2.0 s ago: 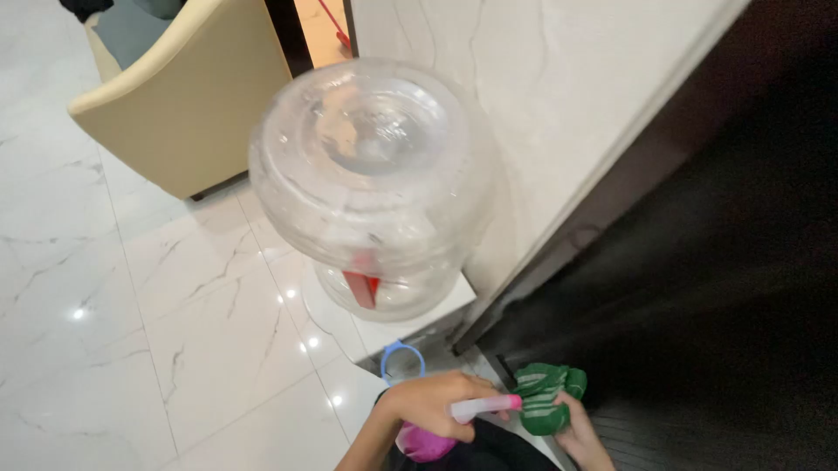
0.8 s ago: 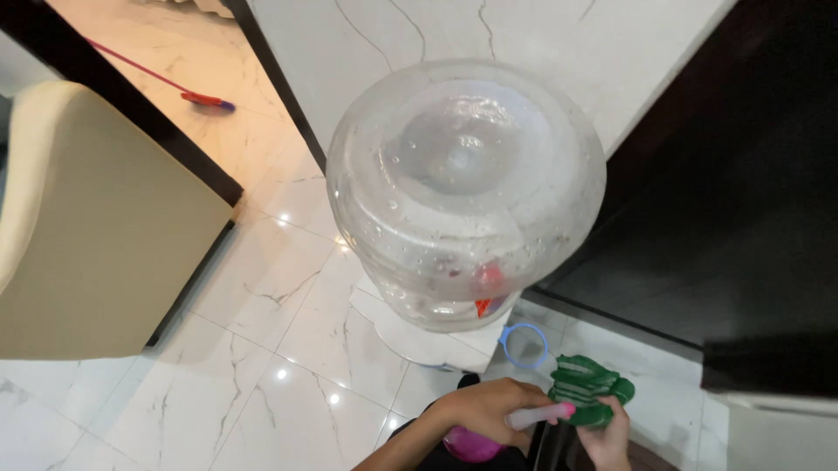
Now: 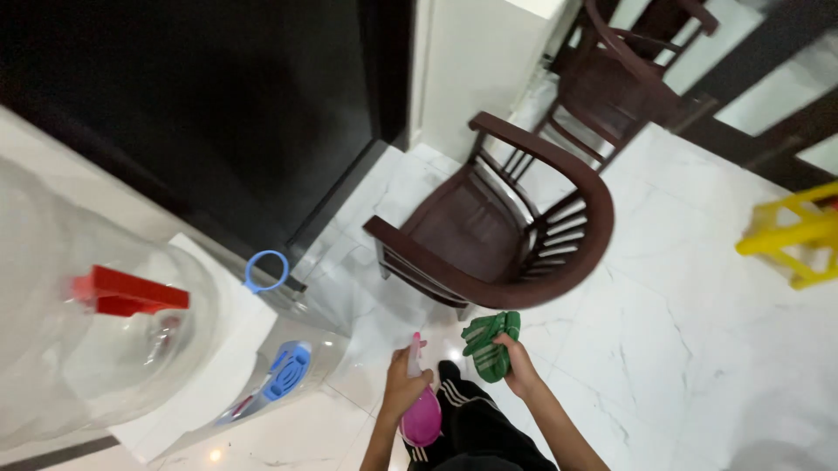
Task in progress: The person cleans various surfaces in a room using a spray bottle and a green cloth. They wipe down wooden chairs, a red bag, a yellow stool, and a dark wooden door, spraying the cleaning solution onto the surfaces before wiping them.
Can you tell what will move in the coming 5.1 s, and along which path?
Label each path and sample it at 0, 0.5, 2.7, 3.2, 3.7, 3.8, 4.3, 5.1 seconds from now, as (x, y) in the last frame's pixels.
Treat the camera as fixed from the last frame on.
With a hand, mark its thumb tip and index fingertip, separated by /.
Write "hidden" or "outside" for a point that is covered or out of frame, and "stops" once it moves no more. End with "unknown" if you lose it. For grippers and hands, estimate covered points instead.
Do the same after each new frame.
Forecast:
pink spray bottle: (420, 403) (486, 360) (514, 207) (591, 146) (629, 129) (634, 125) (614, 113) (607, 86)
green cloth: (491, 344) (606, 353) (695, 218) (735, 284) (677, 291) (658, 291) (599, 266) (564, 225)
dark wooden armchair: (484, 229) (484, 229) (566, 228) (624, 233) (621, 239) (616, 236) (582, 221) (566, 190)
left hand: (427, 373)/(424, 341) (496, 329)/(487, 304) (510, 198)/(508, 190) (608, 128)/(603, 129) (654, 125)/(649, 125) (658, 122)/(655, 122) (639, 114)/(634, 114) (626, 91)/(623, 90)
right hand: (497, 335)/(485, 334) (618, 350)/(604, 344) (688, 199)/(685, 219) (749, 263)/(731, 288) (699, 282)/(676, 294) (683, 284)/(661, 296) (621, 261)/(592, 274) (583, 225)/(554, 233)

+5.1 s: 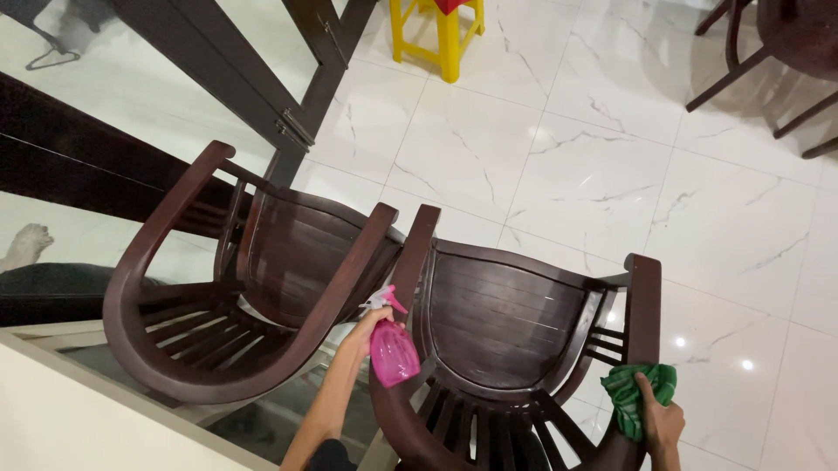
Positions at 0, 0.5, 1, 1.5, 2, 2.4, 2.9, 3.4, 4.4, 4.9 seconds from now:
pink spray bottle: (392, 345) (379, 356) (372, 360) (371, 362) (370, 361) (369, 359) (368, 360) (367, 362) (370, 356) (370, 354)
green cloth: (635, 395) (614, 400) (607, 404) (604, 405) (600, 405) (599, 406) (598, 406) stops
dark wooden armchair: (505, 343) (489, 349) (485, 353) stops
left hand: (393, 313)/(390, 318) (379, 323)/(377, 328) (373, 329)/(370, 331) (370, 329)/(367, 334) (368, 329)/(368, 330) (367, 329)/(364, 331) (366, 327)/(362, 328) (364, 331)/(362, 330) (368, 323)/(365, 328) (368, 321)/(365, 327)
right hand: (638, 376)/(643, 403) (625, 383)/(624, 409) (620, 385)/(617, 409) (619, 391)/(615, 415) (614, 389)/(613, 411) (614, 392)/(610, 411) (612, 392)/(609, 414) (608, 398)/(605, 418) stops

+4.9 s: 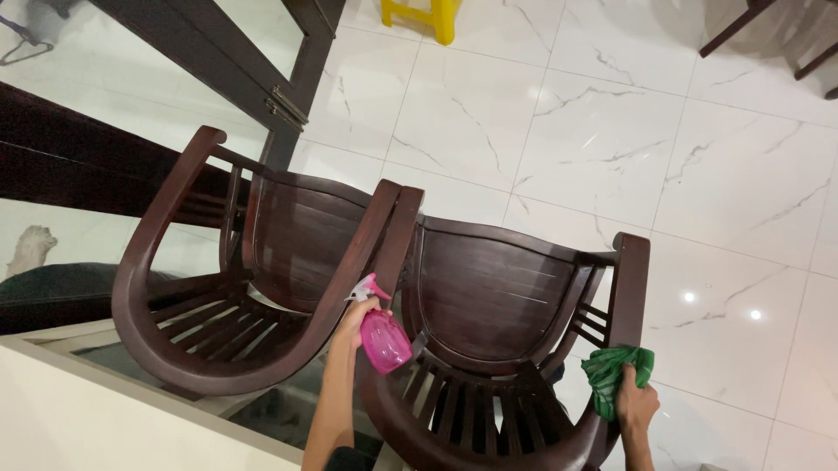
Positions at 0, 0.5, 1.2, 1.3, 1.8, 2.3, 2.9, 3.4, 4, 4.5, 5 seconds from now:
pink spray bottle: (384, 334) (384, 339) (486, 348) (526, 343) (625, 263) (704, 54) outside outside outside outside outside
green cloth: (615, 377) (615, 380) (633, 376) (654, 364) (735, 233) (813, 44) outside outside outside outside outside
dark wooden armchair: (495, 322) (487, 325) (448, 298) stops
left hand: (379, 301)/(376, 307) (377, 307)/(377, 311) (489, 315)/(480, 286) (531, 313)/(523, 282) (626, 231)/(629, 202) (710, 27)/outside outside outside outside outside outside
right hand: (628, 363)/(625, 384) (630, 365)/(627, 383) (654, 362)/(639, 375) (676, 350)/(655, 359) (764, 205)/(723, 211) (829, 14)/(794, 29) outside outside outside outside outside

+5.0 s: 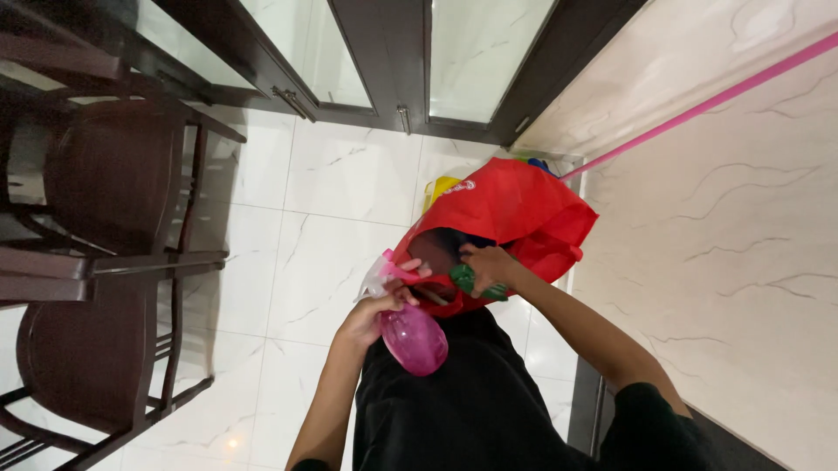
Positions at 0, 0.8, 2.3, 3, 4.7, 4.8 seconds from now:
pink spray bottle: (410, 330) (400, 313) (278, 328) outside outside outside
green cloth: (474, 280) (502, 274) (372, 242) (7, 154) hidden hidden
red tote bag: (498, 232) (501, 235) (439, 240) (242, 189) hidden hidden
left hand: (400, 306)/(418, 263) (398, 293)/(403, 248) (266, 314)/(267, 269) outside outside outside
right hand: (479, 295)/(465, 261) (505, 298)/(493, 272) (363, 255)/(365, 248) outside unknown

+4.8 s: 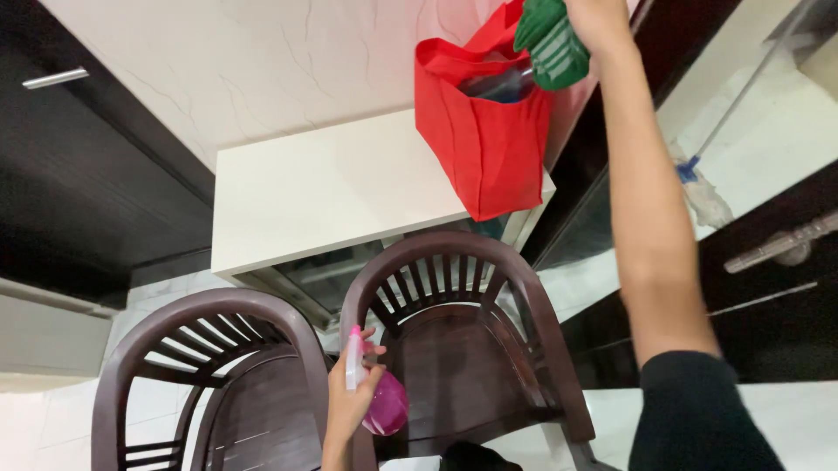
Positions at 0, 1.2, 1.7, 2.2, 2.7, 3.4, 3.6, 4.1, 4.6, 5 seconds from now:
pink spray bottle: (380, 395) outside outside outside outside outside outside outside outside outside
left hand: (379, 368)/(370, 331) outside outside outside outside outside outside outside outside outside

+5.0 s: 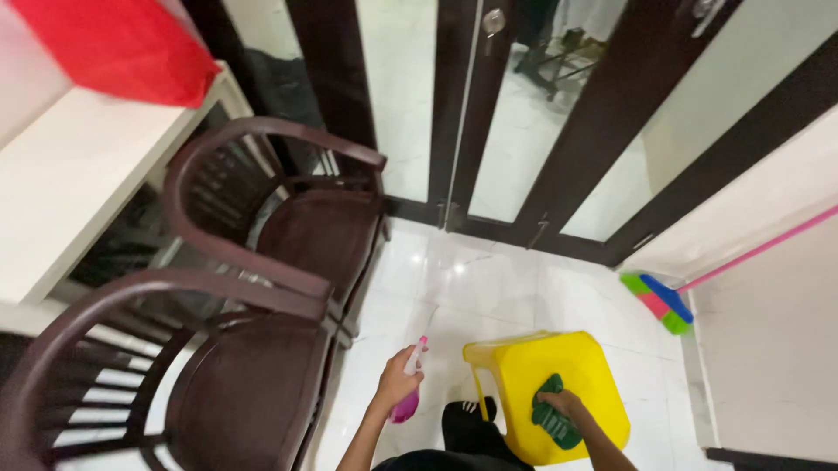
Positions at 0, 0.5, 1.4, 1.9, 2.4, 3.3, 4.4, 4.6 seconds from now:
pink spray bottle: (406, 394) outside outside hidden hidden hidden hidden hidden
green cloth: (554, 413) outside outside outside outside outside outside outside
yellow plastic stool: (553, 392) outside outside outside outside hidden outside outside
left hand: (419, 374)/(425, 349) outside outside unknown
right hand: (535, 396)/(541, 406) outside outside outside outside outside outside outside

